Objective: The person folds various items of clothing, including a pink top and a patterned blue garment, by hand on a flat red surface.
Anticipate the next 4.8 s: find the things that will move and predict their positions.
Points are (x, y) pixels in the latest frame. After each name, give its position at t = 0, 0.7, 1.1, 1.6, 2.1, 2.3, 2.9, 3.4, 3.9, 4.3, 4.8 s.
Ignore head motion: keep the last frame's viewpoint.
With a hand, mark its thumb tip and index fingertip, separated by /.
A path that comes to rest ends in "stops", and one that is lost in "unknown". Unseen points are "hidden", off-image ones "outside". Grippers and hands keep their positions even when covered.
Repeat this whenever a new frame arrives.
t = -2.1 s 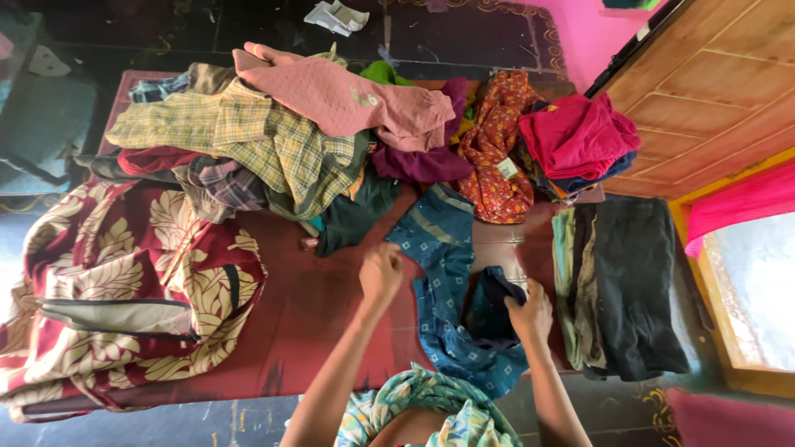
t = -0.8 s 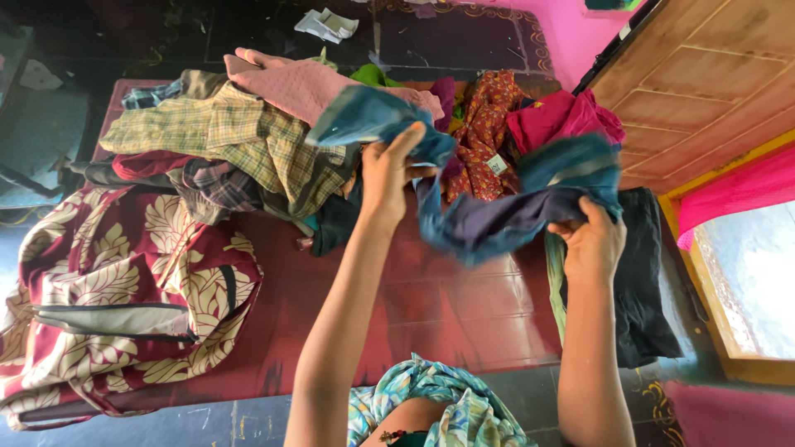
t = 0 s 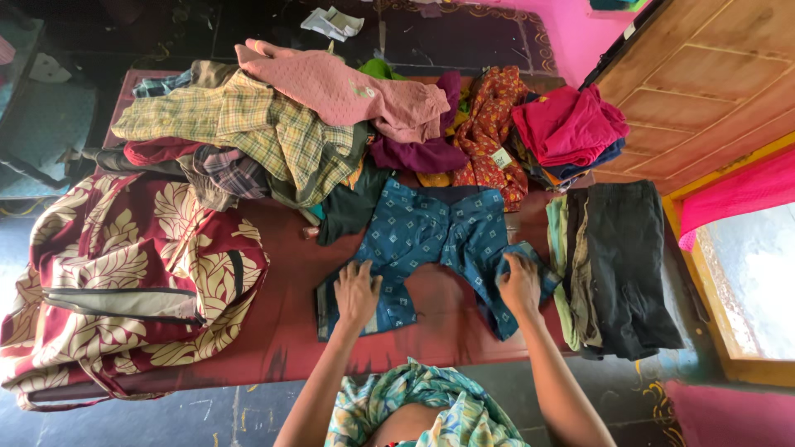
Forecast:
blue patterned blouse: (441, 236) (427, 256) (427, 267) (434, 235) (433, 240) (432, 237) (435, 251) (437, 255) (435, 244) (435, 247) (426, 254)
left hand: (377, 277)/(368, 264) (347, 267)/(343, 258) (378, 218)/(367, 217) (440, 239)/(433, 210) (417, 234)/(404, 206) (412, 226)/(396, 201) (458, 251)/(449, 220) (443, 218)/(442, 204) (437, 199)/(437, 189) (497, 267)/(500, 239) (484, 261)/(485, 236)
right hand: (505, 273)/(506, 255) (508, 273)/(516, 261) (469, 235)/(470, 223) (447, 238)/(451, 213) (472, 240)/(491, 221) (472, 232)/(492, 215) (493, 288)/(499, 285) (471, 331)/(474, 320) (486, 350)/(482, 338) (486, 282)/(497, 265) (502, 304)/(528, 291)

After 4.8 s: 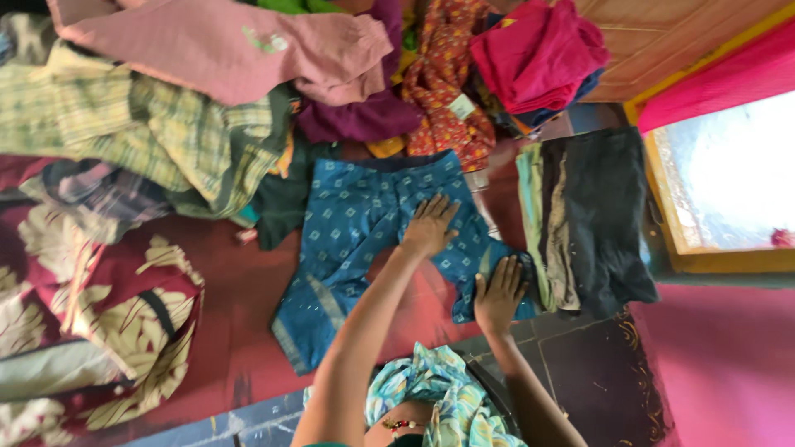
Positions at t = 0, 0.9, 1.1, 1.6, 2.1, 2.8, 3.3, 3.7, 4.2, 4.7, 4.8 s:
blue patterned blouse: (390, 226) (407, 220) (403, 217) (402, 223) (393, 219) (404, 222) (463, 91) (409, 255) (409, 277) stops
left hand: (456, 231)/(455, 201) (372, 226)/(351, 194) (367, 245)/(348, 216) (337, 313)/(305, 285) (312, 237)/(300, 223) (325, 166)/(326, 157) (292, 136)/(287, 124) (333, 320)/(336, 315) (336, 352)/(341, 342) (391, 314)/(370, 281) (392, 314)/(371, 282)
right hand: (479, 274)/(506, 258) (375, 335)/(388, 342) (387, 320)/(384, 311) (324, 282)/(331, 244) (418, 207)/(420, 194) (457, 171)/(460, 144) (639, 110)/(637, 88) (490, 296)/(477, 281) (484, 331)/(473, 320) (398, 313)/(414, 279) (402, 312)/(414, 281)

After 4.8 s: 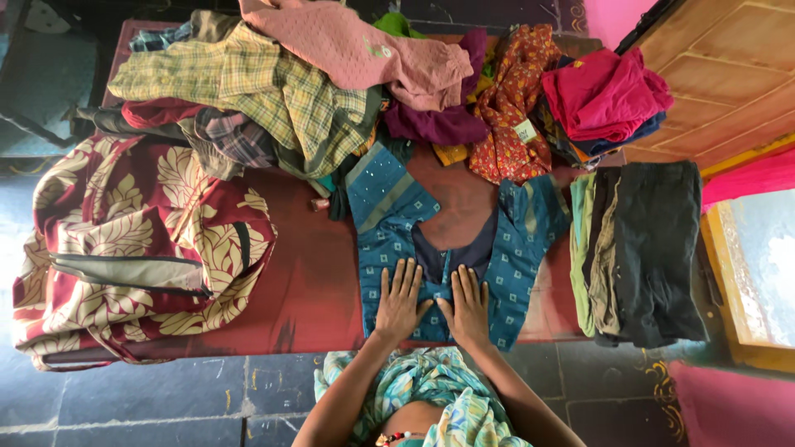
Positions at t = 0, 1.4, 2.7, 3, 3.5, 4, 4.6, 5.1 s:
blue patterned blouse: (447, 276) (458, 281) (450, 272) (449, 268) (444, 280) (435, 269) stops
left hand: (431, 300)/(418, 266) (433, 318)/(424, 286) (354, 154)/(346, 156) (390, 178)/(386, 157) (421, 197)/(418, 175) (492, 200)/(474, 202) (495, 222)/(497, 210) (514, 224)/(510, 197)
right hand: (440, 298)/(456, 271) (389, 298)/(378, 266) (420, 205)/(422, 186) (410, 219)/(416, 190) (423, 226)/(430, 200) (468, 283)/(488, 259) (458, 301)/(473, 271) (466, 295)/(478, 267)

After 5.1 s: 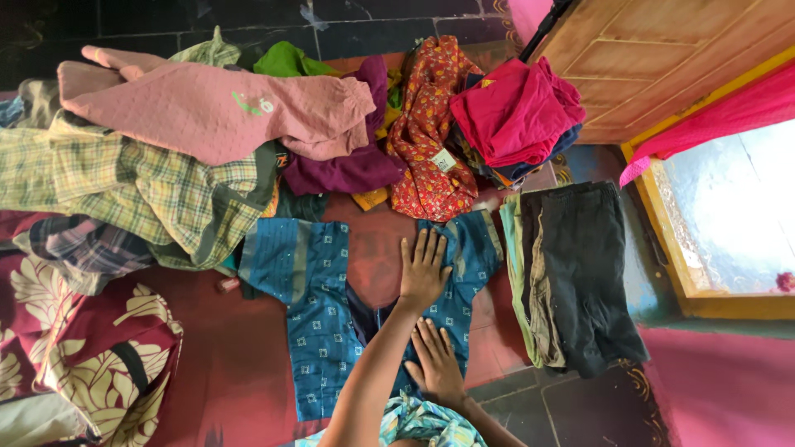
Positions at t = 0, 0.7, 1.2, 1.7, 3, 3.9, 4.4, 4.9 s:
blue patterned blouse: (373, 323) (376, 319) (387, 334) (368, 324) (326, 331) (342, 288) (361, 282) (369, 305)
left hand: (450, 266)/(442, 237) (442, 267)/(434, 239) (339, 232)/(340, 217) (281, 213)/(264, 216) (333, 250)/(333, 246) (329, 309)/(292, 282) (286, 326)/(292, 324) (295, 370)/(285, 349)
right hand: (407, 362)/(415, 328) (447, 255)/(461, 231) (425, 244)/(427, 217) (456, 213)/(471, 208) (344, 270)/(346, 245) (355, 273)/(360, 235) (461, 246)/(455, 218) (455, 298)/(475, 292)

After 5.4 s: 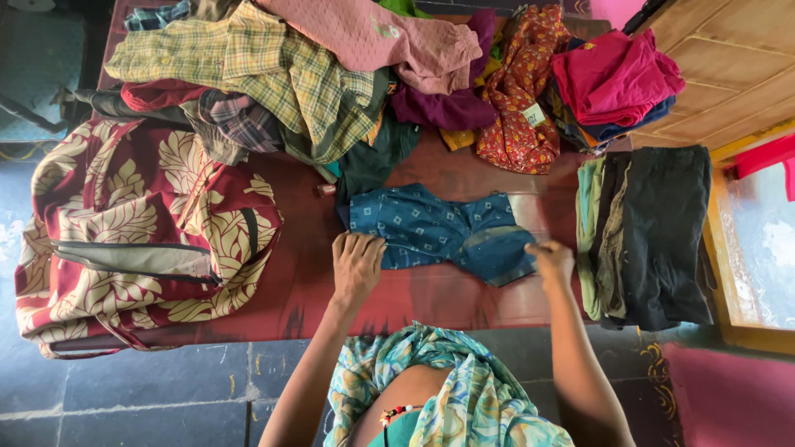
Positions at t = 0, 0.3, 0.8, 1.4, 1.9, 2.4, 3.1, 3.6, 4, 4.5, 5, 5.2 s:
blue patterned blouse: (443, 233) (449, 233) (444, 238) (442, 249) (446, 252) (431, 241) (437, 242) (447, 241) (445, 237) (440, 238) (444, 241) (449, 237)
left hand: (383, 246)/(381, 240) (377, 267)/(381, 260) (378, 273)/(380, 262) (414, 236)/(393, 204) (359, 265)/(340, 259) (372, 254)/(379, 246) (389, 213)/(385, 205) (369, 194)/(383, 193) (357, 182)/(365, 186) (352, 200)/(338, 195) (385, 277)/(374, 238) (393, 250)/(390, 237)
right hand: (526, 248)/(534, 249) (540, 238)/(547, 234) (523, 266)/(532, 260) (454, 247)/(468, 221) (381, 296)/(370, 266) (416, 204)/(419, 205) (426, 202)/(426, 199) (377, 242)/(378, 236) (374, 262)/(367, 252) (422, 259)/(424, 230) (465, 291)/(472, 259) (491, 278)/(491, 261)

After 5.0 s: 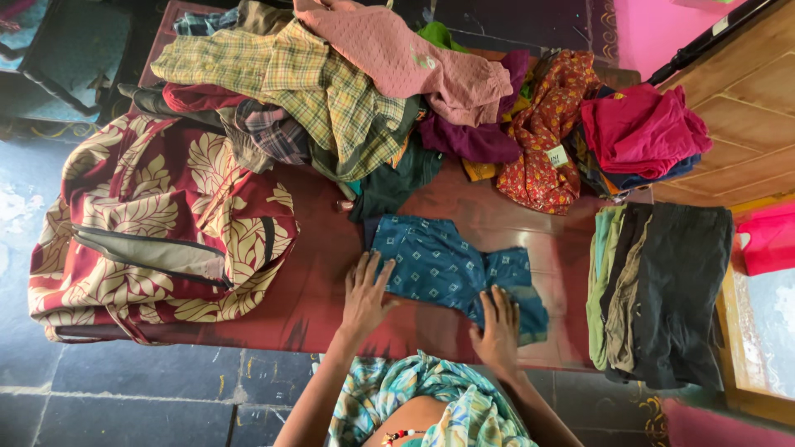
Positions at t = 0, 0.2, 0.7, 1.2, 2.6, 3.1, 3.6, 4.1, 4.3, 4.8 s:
blue patterned blouse: (457, 272) (462, 268) (468, 260) (535, 119) (472, 254) (492, 260) (481, 272) (463, 262) (448, 262) (428, 268)
left hand: (397, 301)/(390, 262) (406, 275)/(405, 262) (402, 264)/(410, 257) (461, 142)/(466, 133) (421, 286)/(417, 274) (411, 291)/(413, 279) (409, 300)/(413, 292) (393, 287)/(398, 281) (435, 257)/(438, 247) (462, 230)/(453, 210)
right hand: (473, 323)/(483, 292) (500, 313)/(501, 295) (498, 304)/(505, 293) (583, 191)/(595, 185) (461, 224)/(463, 204) (562, 252)/(556, 278) (444, 216)/(446, 198) (442, 200)/(454, 190) (447, 211)/(458, 199) (468, 226)/(465, 215)

